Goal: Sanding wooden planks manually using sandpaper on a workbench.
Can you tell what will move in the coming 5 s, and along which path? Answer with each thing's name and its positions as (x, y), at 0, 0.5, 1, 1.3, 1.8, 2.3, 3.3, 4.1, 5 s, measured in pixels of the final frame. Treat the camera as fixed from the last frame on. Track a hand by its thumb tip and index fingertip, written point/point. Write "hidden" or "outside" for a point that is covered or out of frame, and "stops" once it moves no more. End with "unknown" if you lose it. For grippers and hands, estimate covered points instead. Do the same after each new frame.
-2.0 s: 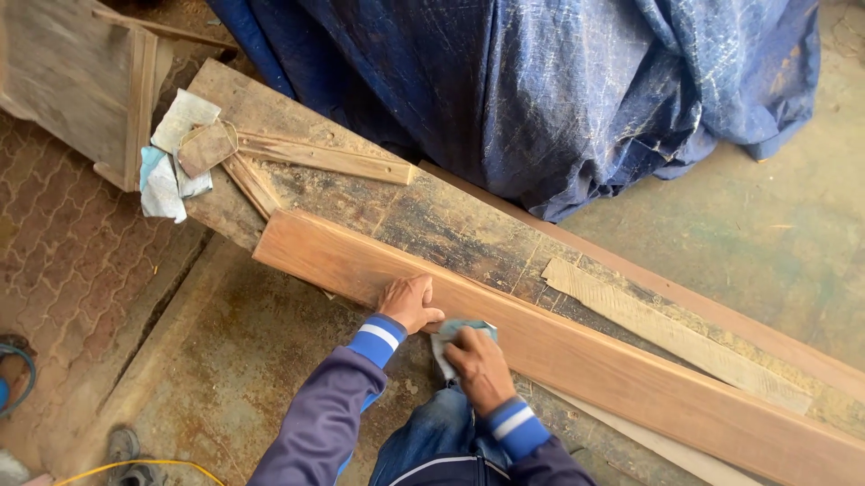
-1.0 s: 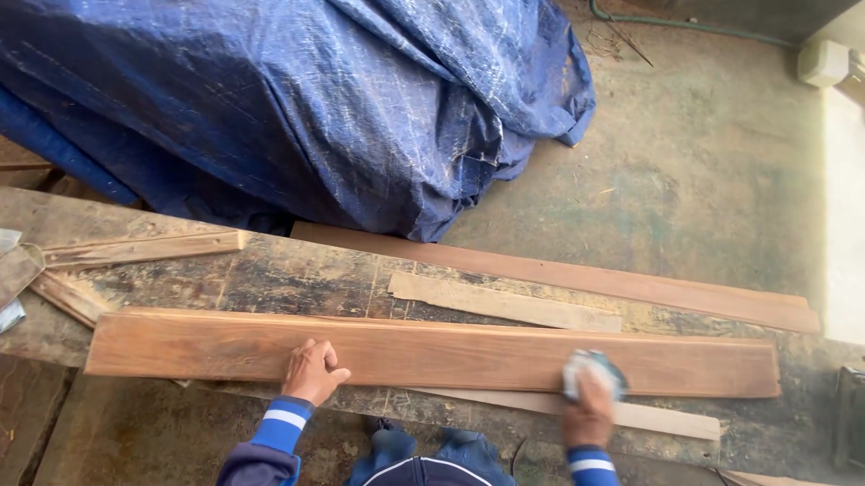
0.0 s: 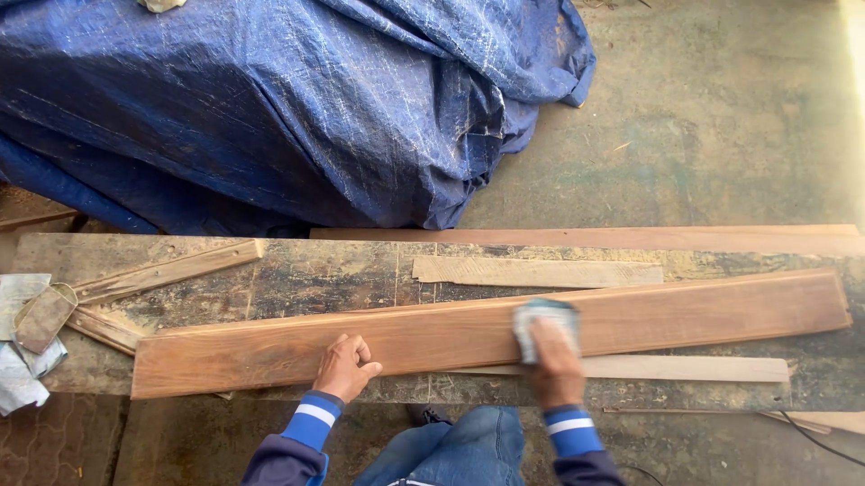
folded blue-white sandpaper: (546, 328) (532, 356) (482, 358) (756, 330) (731, 285) (614, 294) (731, 286) (633, 355) (779, 338)
long wide reddish wooden plank: (489, 332) (472, 333) (448, 338) (465, 335) (504, 333) (512, 338) (534, 335) (517, 334) (538, 333)
left hand: (378, 367)/(361, 362) (376, 369)/(358, 364) (374, 371)/(357, 366) (400, 364)/(390, 360) (534, 365)/(514, 355) (542, 366)/(523, 355) (542, 365)/(520, 356) (551, 361)/(531, 348) (540, 364)/(518, 352)
right hand: (540, 349)/(534, 325) (534, 370)/(529, 353) (498, 374)/(489, 354) (725, 344)/(720, 322) (722, 305)/(707, 288) (626, 306)/(615, 298) (749, 301)/(734, 288) (647, 363)/(637, 359) (784, 351)/(766, 342)

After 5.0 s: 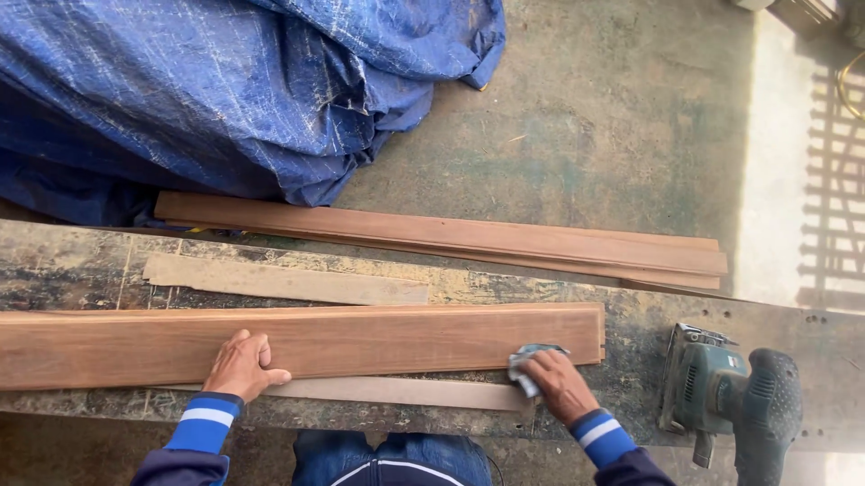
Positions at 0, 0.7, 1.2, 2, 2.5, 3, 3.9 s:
folded blue-white sandpaper: (534, 363) (548, 361) (594, 359) (563, 346) (589, 330) (554, 334) (278, 346)
long wide reddish wooden plank: (295, 343) (304, 339) (301, 342) (296, 341) (278, 341) (261, 345) (172, 346)
left hand: (286, 377)/(260, 364) (283, 376)/(256, 364) (282, 379)/(255, 367) (281, 376)/(253, 365) (283, 377)/(253, 365) (259, 375)/(237, 365) (55, 378)/(16, 376)
right hand: (535, 376)/(521, 366) (549, 376)/(547, 357) (578, 367)/(582, 364) (549, 361)/(551, 341) (559, 341)/(562, 320) (531, 359)/(534, 332) (268, 373)/(257, 341)

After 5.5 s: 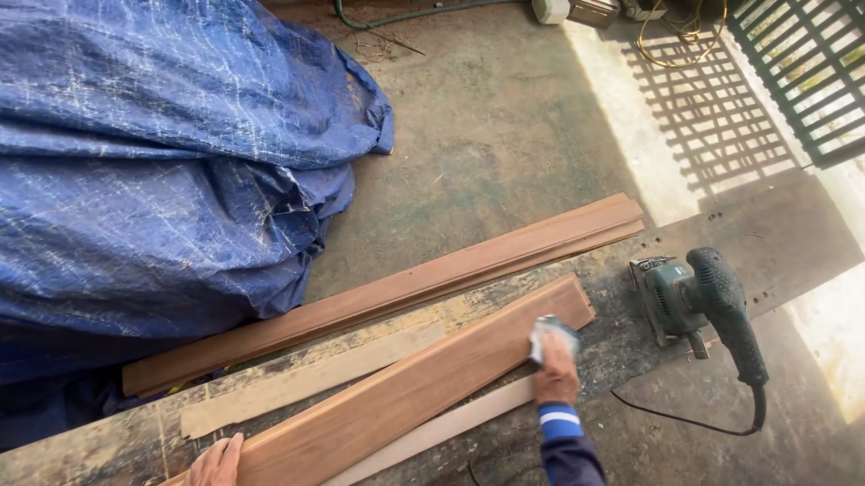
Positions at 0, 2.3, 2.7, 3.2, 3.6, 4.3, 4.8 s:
folded blue-white sandpaper: (553, 339) (487, 343) (565, 275) (529, 297) (474, 343) (472, 360) (398, 375)
long wide reddish wooden plank: (385, 405) (386, 420) (369, 425) (383, 417) (380, 417) (345, 422) (231, 482)
left hand: (254, 474)/(238, 429) (230, 481)/(227, 457) (230, 484)/(223, 448) (241, 482)/(228, 444) outside/(237, 435) (270, 483)/(250, 420) outside
right hand: (542, 357)/(536, 335) (491, 341)/(492, 339) (572, 290)/(564, 278) (534, 316)/(519, 300) (477, 359)/(467, 342) (474, 381)/(463, 360) (374, 414)/(359, 403)

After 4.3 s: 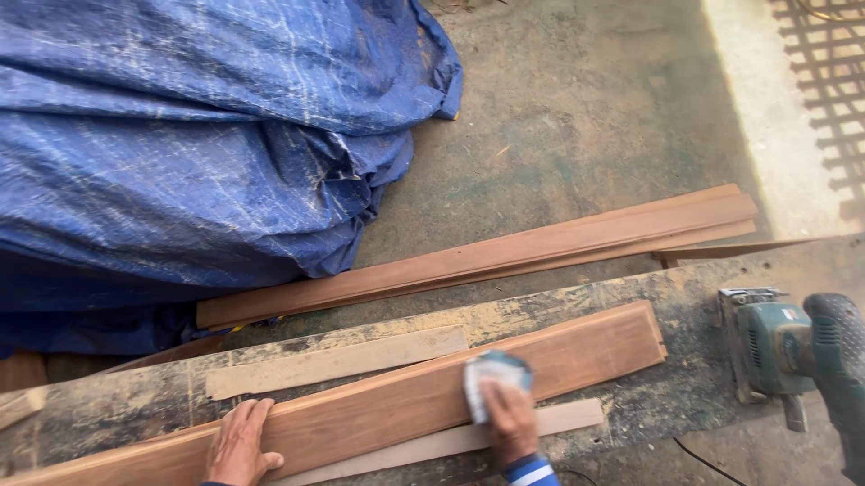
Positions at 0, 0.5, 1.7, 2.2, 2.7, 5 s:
folded blue-white sandpaper: (496, 381) (421, 373) outside outside outside outside
long wide reddish wooden plank: (358, 416) (300, 424) hidden hidden (168, 444) outside
left hand: (279, 463)/(267, 399) outside/(191, 469) unknown
right hand: (495, 404)/(486, 380) (393, 406)/(379, 394) outside outside outside outside

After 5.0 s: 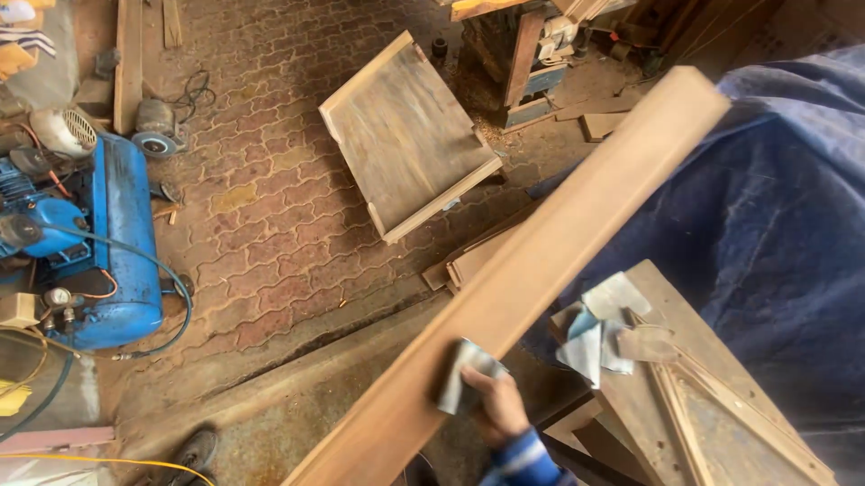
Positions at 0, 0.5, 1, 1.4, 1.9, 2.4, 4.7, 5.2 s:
folded blue-white sandpaper: (468, 374) (434, 323) (546, 214) (519, 246) (478, 291) (495, 355) hidden hidden
long wide reddish wooden plank: (493, 304) (443, 317) (506, 252) (531, 242) (522, 234) (522, 234) hidden hidden
right hand: (468, 369)/(464, 359) (431, 313)/(429, 313) (543, 208)/(545, 210) (517, 244)/(517, 245) (472, 288)/(471, 289) (493, 353)/(496, 353) unknown

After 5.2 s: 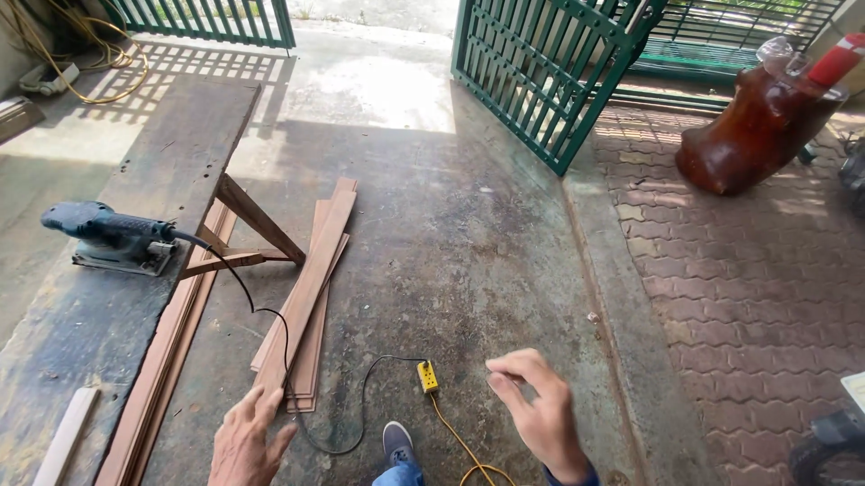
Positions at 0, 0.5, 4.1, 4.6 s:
left hand: (296, 431)/(280, 394) (372, 308)/(358, 297) unknown
right hand: (493, 379)/(493, 367) (475, 310)/(473, 307) unknown

